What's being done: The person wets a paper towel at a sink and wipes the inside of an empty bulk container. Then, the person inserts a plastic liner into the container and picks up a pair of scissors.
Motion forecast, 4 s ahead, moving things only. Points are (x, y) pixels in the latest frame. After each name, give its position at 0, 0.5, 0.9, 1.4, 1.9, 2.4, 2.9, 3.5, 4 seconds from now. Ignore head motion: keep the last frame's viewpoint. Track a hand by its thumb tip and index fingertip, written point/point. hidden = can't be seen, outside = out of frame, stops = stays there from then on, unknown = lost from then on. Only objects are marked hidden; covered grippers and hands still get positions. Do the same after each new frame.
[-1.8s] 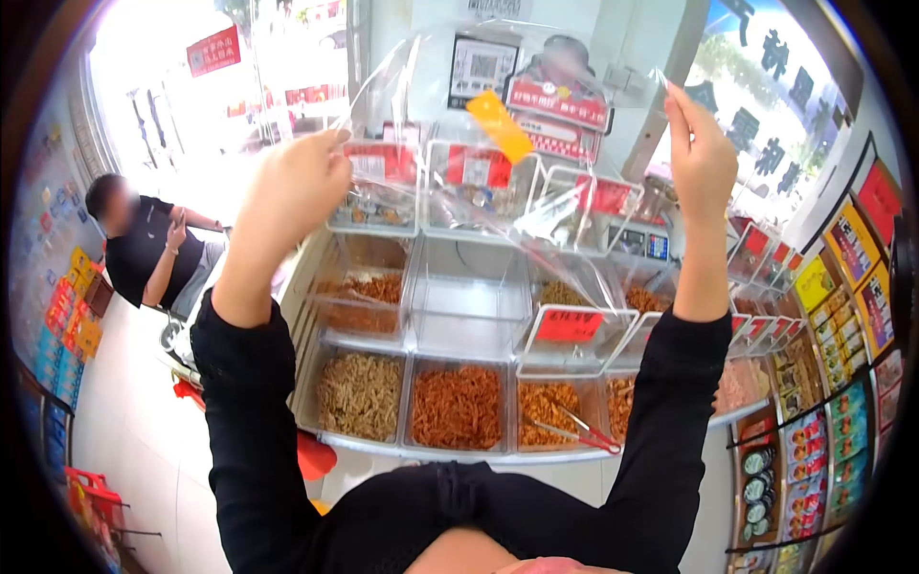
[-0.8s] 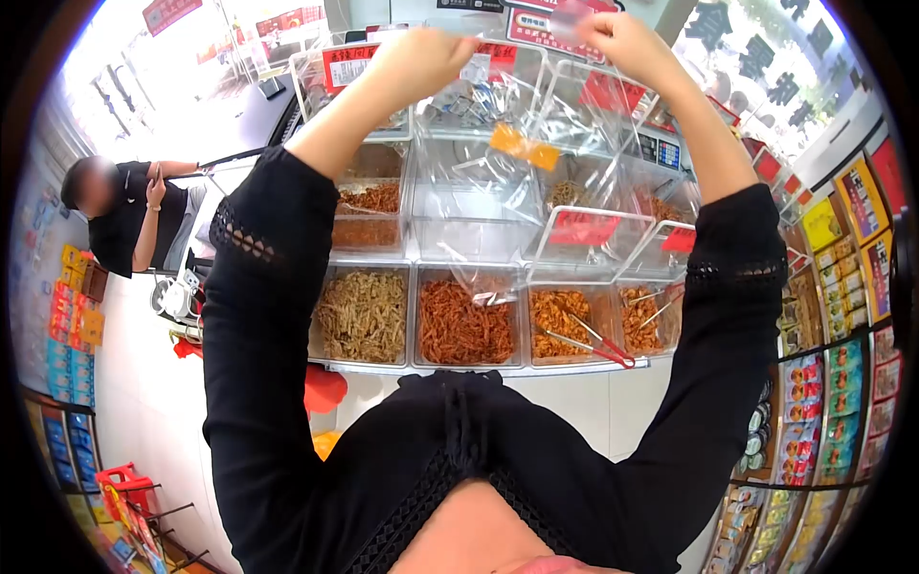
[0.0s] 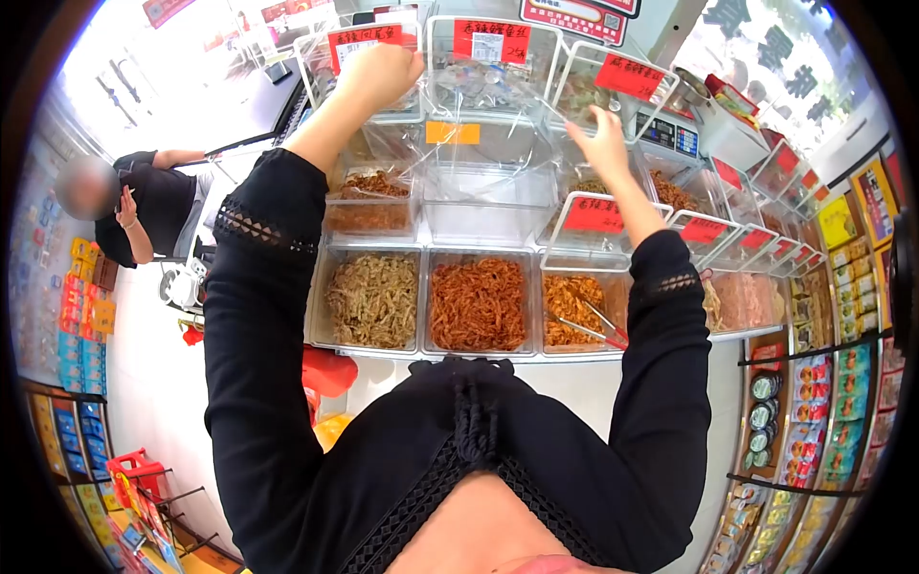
clear plastic liner bag with yellow label: (477, 151) (470, 162) (470, 152) (483, 133) (473, 139) (451, 144) (483, 142) (472, 156) (476, 172)
left hand: (422, 58)/(396, 73) (447, 63)/(413, 84) (416, 70)/(394, 85) (370, 69)/(369, 79) (394, 61)/(387, 77) (410, 104)/(370, 86) (461, 110)/(447, 85) (433, 127)/(428, 111) (426, 132)/(422, 127)
right hand: (571, 127)/(588, 112) (492, 211)/(485, 201) (497, 164)/(498, 145) (561, 150)/(559, 106) (474, 184)/(474, 155) (478, 201)/(467, 199) (460, 152)/(457, 134) (433, 173)/(444, 154) (463, 184)/(463, 173)

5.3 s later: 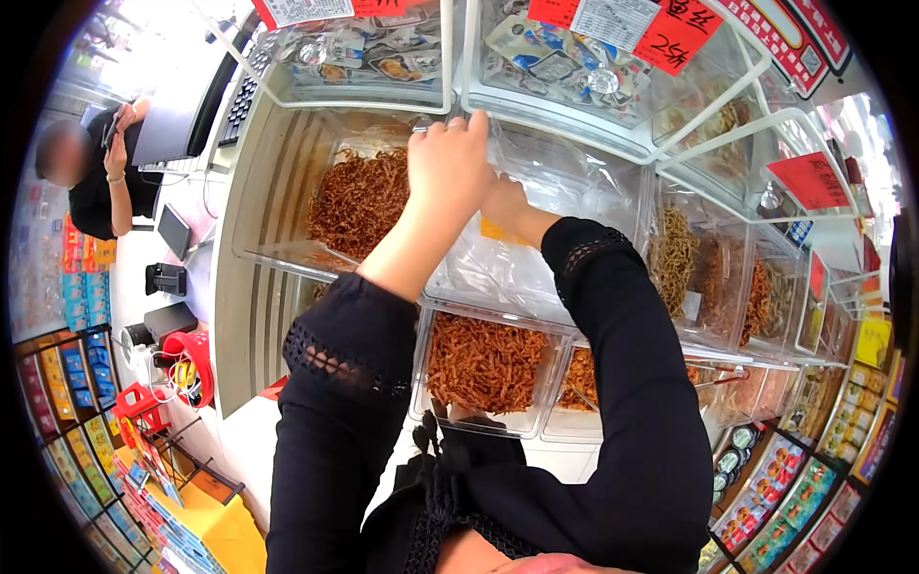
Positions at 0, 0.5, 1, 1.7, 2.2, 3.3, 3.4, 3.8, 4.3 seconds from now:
clear plastic liner bag with yellow label: (524, 237) (518, 226) (526, 227) (524, 231) (509, 226) (516, 229) (517, 229) (523, 229) (534, 222)
left hand: (478, 157)/(472, 127) (484, 157)/(469, 144) (475, 120)/(472, 121) (497, 290)/(463, 288) (447, 305)/(442, 293) (465, 146)/(458, 128) (460, 136)/(452, 125) (491, 150)/(485, 137) (539, 285)/(558, 260)
right hand: (494, 211)/(488, 190) (487, 207)/(477, 180) (565, 198)/(563, 164) (528, 211)/(518, 200) (481, 194)/(475, 170) (508, 107)/(504, 101) (507, 102)/(505, 96) (577, 180)/(572, 170) (608, 94)/(617, 75)

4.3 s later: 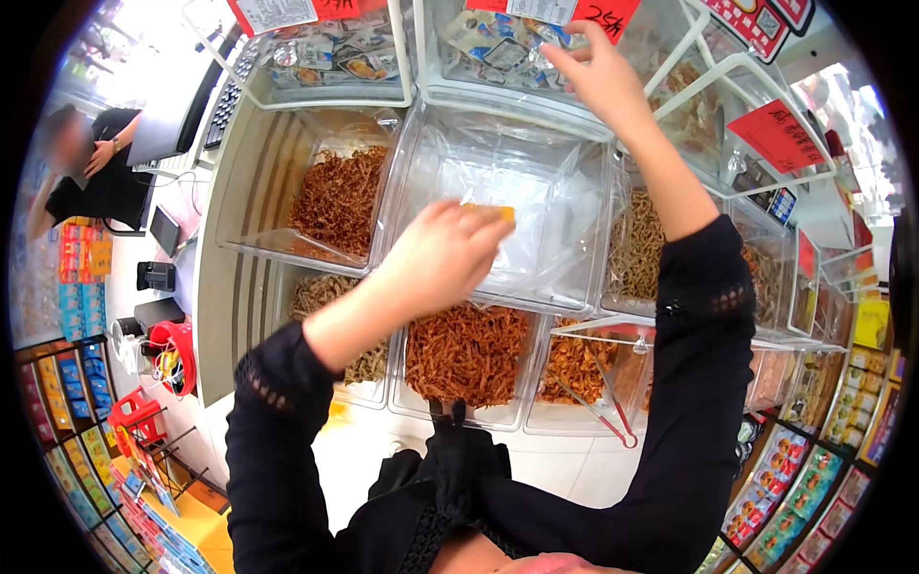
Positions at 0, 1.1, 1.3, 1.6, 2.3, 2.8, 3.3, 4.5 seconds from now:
clear white-rimmed bin lid with red price label: (549, 34) hidden hidden hidden outside outside outside hidden
left hand: (484, 247)/(502, 222) (250, 519)/(246, 512) (257, 551)/(254, 546) outside (619, 573)/outside (628, 563)/(649, 565) outside outside

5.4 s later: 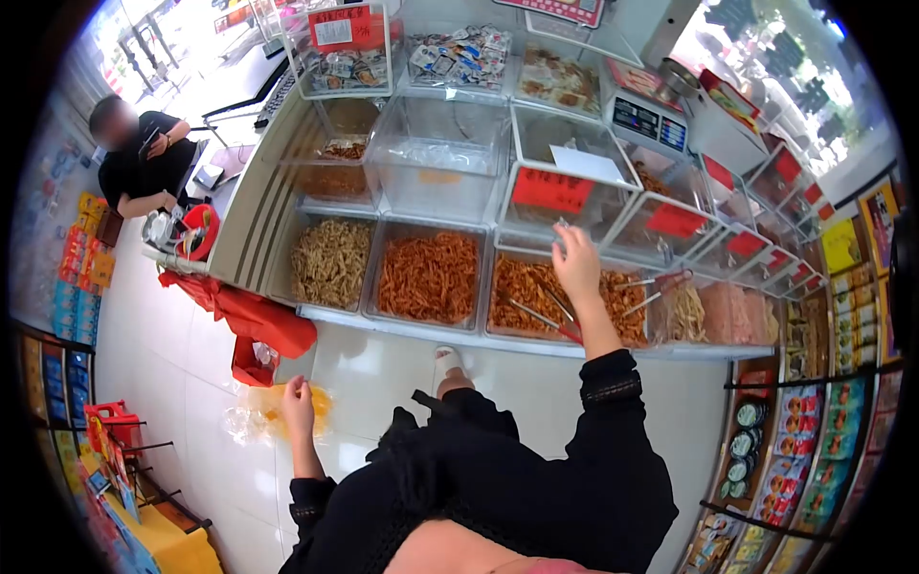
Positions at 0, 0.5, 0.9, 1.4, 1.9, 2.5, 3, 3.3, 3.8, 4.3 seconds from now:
clear plastic liner bag with yellow label: (441, 158) (441, 158) (447, 159) (455, 160) (445, 178) (439, 196) (448, 205) (451, 202) (460, 194) (462, 194)
left hand: (305, 380)/(303, 374) (357, 260)/(354, 248) (388, 151)/(391, 133) (409, 124)/(420, 127) (455, 198)/(474, 209) (471, 163)/(482, 160) (471, 178)/(486, 161) (461, 148)/(465, 149) (399, 117)/(399, 117) (394, 100)/(401, 86)
right hand: (559, 245)/(559, 230) (502, 174)/(498, 157) (488, 144)/(474, 139) (491, 153)/(484, 152) (497, 153)/(492, 152) (500, 160)/(499, 159) (503, 158)/(499, 153) (475, 111)/(473, 114) (458, 161)/(457, 154) (420, 158)/(411, 151)

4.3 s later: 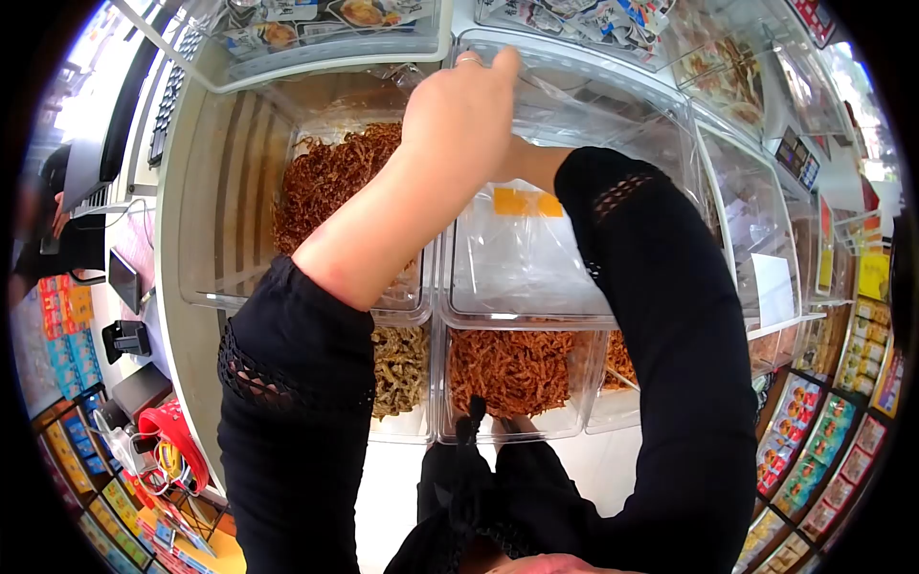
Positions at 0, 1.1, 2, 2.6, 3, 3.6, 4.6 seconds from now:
clear plastic liner bag with yellow label: (534, 194) (538, 201) (561, 207) (555, 201) (571, 208) (552, 189) (531, 192)
left hand: (476, 107)/(494, 59) (475, 327)/(469, 335) (563, 146)/(554, 136) (457, 111)/(463, 97) (472, 262)/(468, 248) (519, 245)/(508, 246) (531, 212)/(544, 159)
right hand: (484, 163)/(462, 144) (497, 272)/(460, 277) (633, 144)/(623, 123) (659, 158)/(655, 144) (662, 276)/(651, 264) (672, 335)/(671, 314) (658, 412)/(669, 391)

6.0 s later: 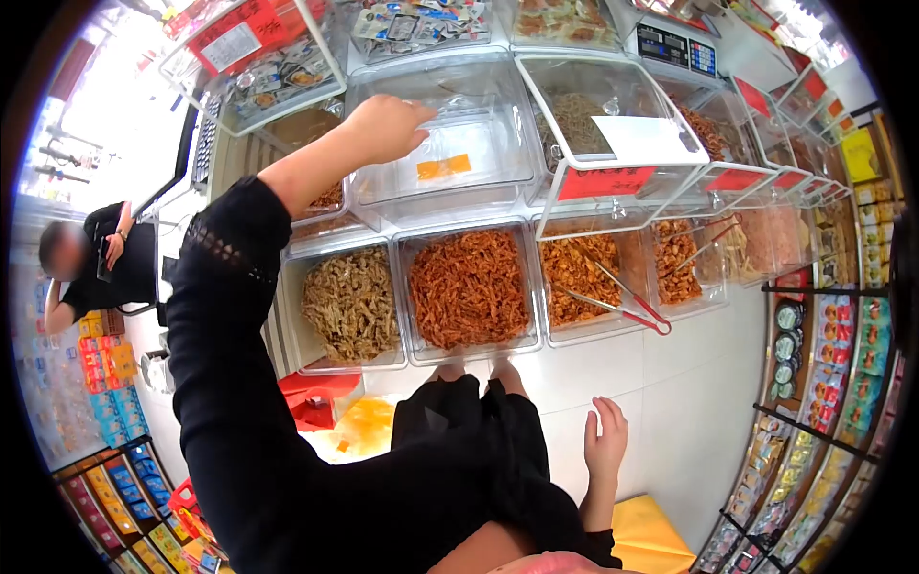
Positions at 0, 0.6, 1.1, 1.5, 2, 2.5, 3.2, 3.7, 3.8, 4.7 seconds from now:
left hand: (420, 139)/(427, 118) (441, 457)/(440, 451) (395, 500)/(394, 492) (316, 489)/(313, 484) (518, 563)/(518, 562) outside outside outside outside outside
right hand: (594, 414)/(598, 401) (635, 389)/(640, 392) (272, 426)/(272, 418) (243, 457)/(236, 458) (343, 542)/(345, 544) outside outside outside outside outside

